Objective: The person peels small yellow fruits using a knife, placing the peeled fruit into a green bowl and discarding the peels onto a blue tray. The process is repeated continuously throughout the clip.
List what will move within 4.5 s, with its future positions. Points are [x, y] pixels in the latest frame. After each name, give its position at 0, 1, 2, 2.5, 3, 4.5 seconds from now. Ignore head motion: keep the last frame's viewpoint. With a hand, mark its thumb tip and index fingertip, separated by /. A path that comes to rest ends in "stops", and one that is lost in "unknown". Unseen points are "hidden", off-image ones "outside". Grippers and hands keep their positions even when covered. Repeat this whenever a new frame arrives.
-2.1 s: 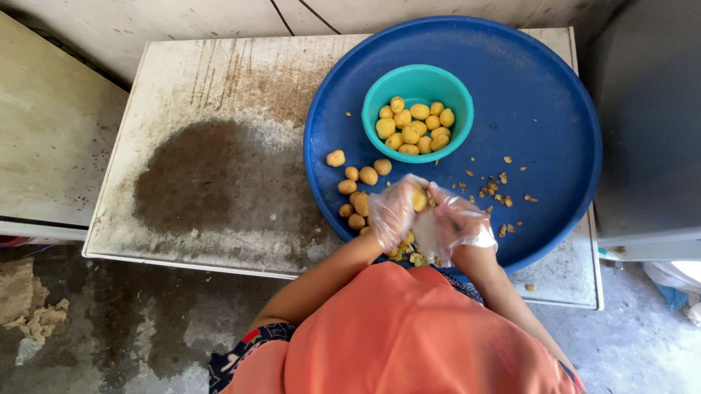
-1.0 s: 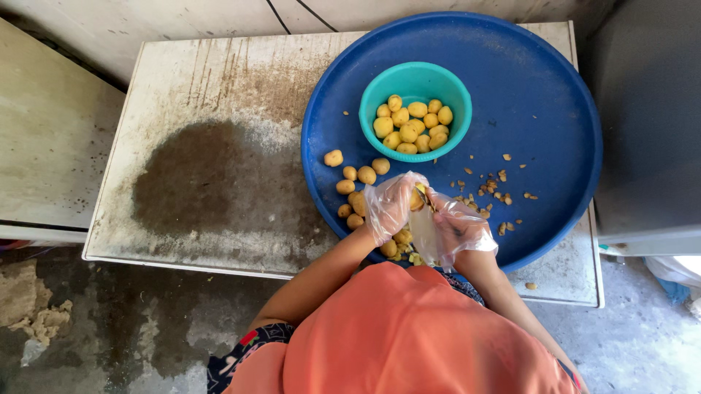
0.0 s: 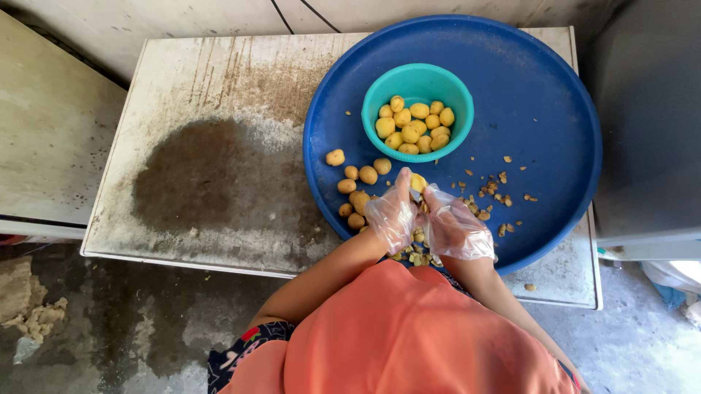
small yellow potato-like fruit: [417, 185] [418, 193] [421, 182] [431, 200] [420, 187] [417, 193]
small paring knife: [424, 202] [428, 200] [432, 193] [437, 187] [428, 199] [426, 201]
left hand: [400, 170]/[423, 191] [416, 196]/[416, 182] [409, 172]/[424, 185] [424, 180]/[434, 196] [411, 173]/[426, 190] [417, 203]/[416, 184]
right hand: [433, 219]/[425, 192] [436, 208]/[432, 186] [440, 208]/[437, 186] [439, 207]/[438, 183] [437, 219]/[432, 189] [435, 213]/[431, 196]

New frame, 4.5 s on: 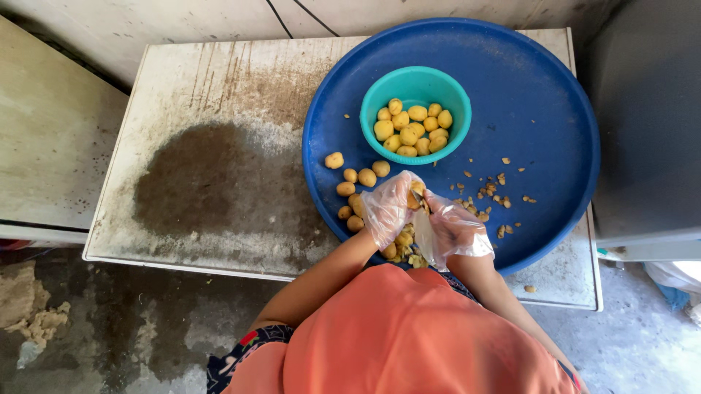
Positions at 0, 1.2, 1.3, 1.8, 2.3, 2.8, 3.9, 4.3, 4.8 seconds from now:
small yellow potato-like fruit: [415, 195] [400, 198] [390, 194] [385, 193] [397, 195] [401, 194] [425, 199] [414, 194] [415, 197]
small paring knife: [424, 202] [419, 193] [411, 201] [393, 198] [402, 200] [409, 199] [433, 199] [425, 201] [428, 194]
left hand: [415, 204]/[414, 186] [400, 200]/[402, 187] [396, 203]/[393, 184] [373, 192]/[393, 192] [387, 194]/[403, 196] [405, 215]/[394, 188] [420, 198]/[425, 188] [409, 194]/[412, 183] [405, 193]/[415, 190]
right hand: [433, 215]/[429, 198] [427, 206]/[421, 189] [417, 210]/[411, 193] [404, 215]/[395, 189] [412, 213]/[405, 188] [419, 214]/[414, 195] [439, 212]/[436, 199] [431, 211]/[426, 199] [433, 204]/[428, 191]

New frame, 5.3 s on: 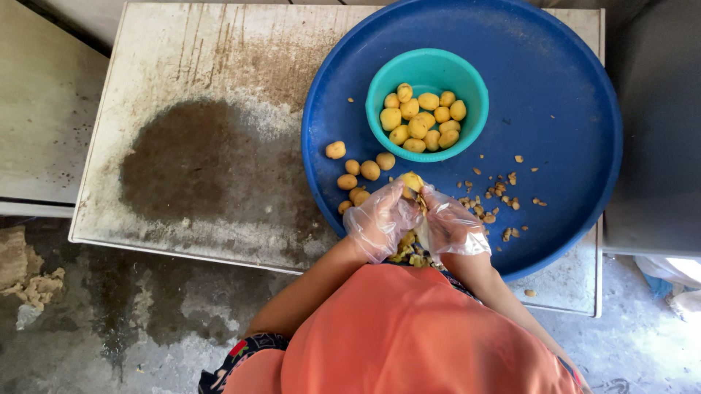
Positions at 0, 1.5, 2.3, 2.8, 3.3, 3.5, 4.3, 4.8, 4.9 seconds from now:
small yellow potato-like fruit: [411, 185] [419, 198] [408, 185] [404, 188] [422, 204] [408, 191] [407, 195] [408, 206] [398, 200]
small paring knife: [422, 202] [430, 200] [427, 196] [414, 202] [423, 185] [418, 199] [419, 202] [419, 201] [411, 203]
left hand: [404, 195]/[411, 185] [414, 196]/[425, 192] [391, 179]/[416, 184] [391, 178]/[409, 191] [418, 202]/[423, 194] [407, 203]/[405, 180] [409, 201]/[407, 183] [413, 214]/[408, 192] [406, 212]/[404, 189]
right hand: [432, 217]/[424, 191] [437, 215]/[434, 201] [434, 211]/[428, 196] [426, 218]/[418, 193] [422, 214]/[428, 184] [428, 211]/[423, 193] [429, 217]/[424, 195] [426, 215]/[422, 199] [420, 220]/[417, 205]

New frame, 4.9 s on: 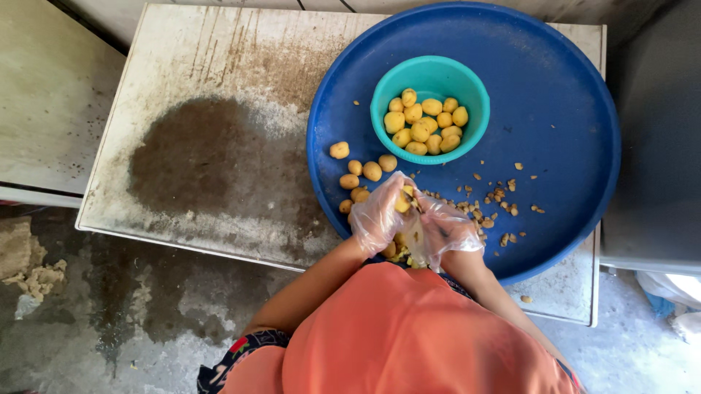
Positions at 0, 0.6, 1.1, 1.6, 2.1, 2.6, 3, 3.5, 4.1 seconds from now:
small yellow potato-like fruit: [403, 199] [409, 202] [409, 199] [408, 186] [418, 204] [412, 193] [415, 186] [412, 185] [426, 203]
small paring knife: [416, 202] [420, 199] [422, 199] [414, 206] [425, 197] [433, 195] [427, 193] [421, 199] [428, 188]
left hand: [411, 211]/[410, 188] [412, 202]/[410, 189] [414, 197]/[412, 185] [396, 177]/[404, 179] [406, 186]/[413, 188] [406, 187]/[407, 177] [409, 180]/[418, 178] [395, 172]/[421, 181] [421, 199]/[428, 193]
right hand: [424, 219]/[421, 205] [425, 214]/[422, 195] [430, 212]/[427, 192] [421, 222]/[416, 197] [429, 212]/[428, 193] [436, 211]/[433, 209] [432, 212]/[430, 197] [428, 218]/[428, 191] [429, 214]/[433, 186]

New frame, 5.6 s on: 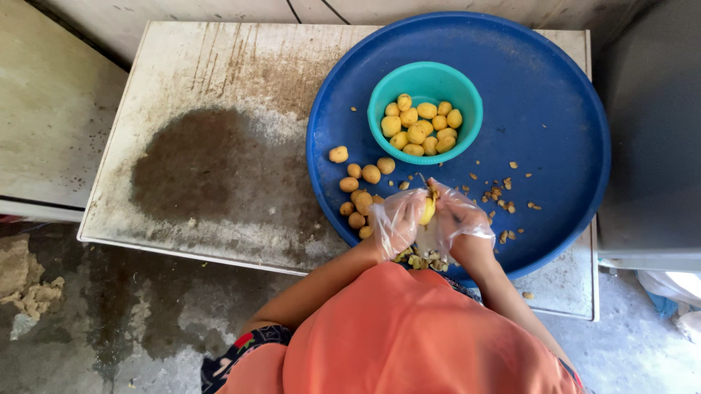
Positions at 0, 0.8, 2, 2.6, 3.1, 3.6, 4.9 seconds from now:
small yellow potato-like fruit: [427, 209] [408, 199] [396, 188] [397, 191] [400, 188] [412, 199] [407, 199]
small paring knife: [430, 189] [418, 203] [402, 203] [404, 203] [409, 204] [421, 199] [416, 203]
left hand: [417, 193]/[420, 197] [409, 191]/[411, 186] [377, 174]/[403, 180] [383, 177]/[404, 184] [384, 173]/[409, 186] [413, 191]/[414, 187] [393, 176]/[411, 187]
right hand: [437, 208]/[433, 193] [427, 219]/[424, 200] [411, 221]/[404, 196] [411, 220]/[405, 196] [417, 222]/[414, 201] [428, 219]/[425, 204] [424, 220]/[420, 198]

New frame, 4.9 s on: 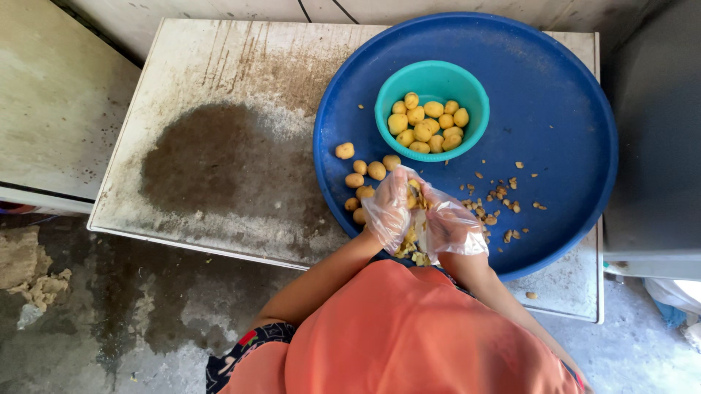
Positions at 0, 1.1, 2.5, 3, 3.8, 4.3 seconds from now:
small yellow potato-like fruit: [412, 195] [417, 205] [413, 187] [423, 200] [421, 186] [425, 187]
small paring knife: [422, 199] [423, 192] [421, 203] [431, 194] stops
left hand: [399, 172]/[417, 183] [416, 185]/[416, 179] [418, 200]/[418, 179] [430, 204]/[429, 188] [416, 185]/[430, 179] [430, 207]/[426, 183]
right hand: [429, 216]/[425, 194] [432, 209]/[429, 192] [430, 216]/[426, 196] [436, 209]/[434, 194] [441, 211]/[441, 205] [443, 212]/[442, 189]

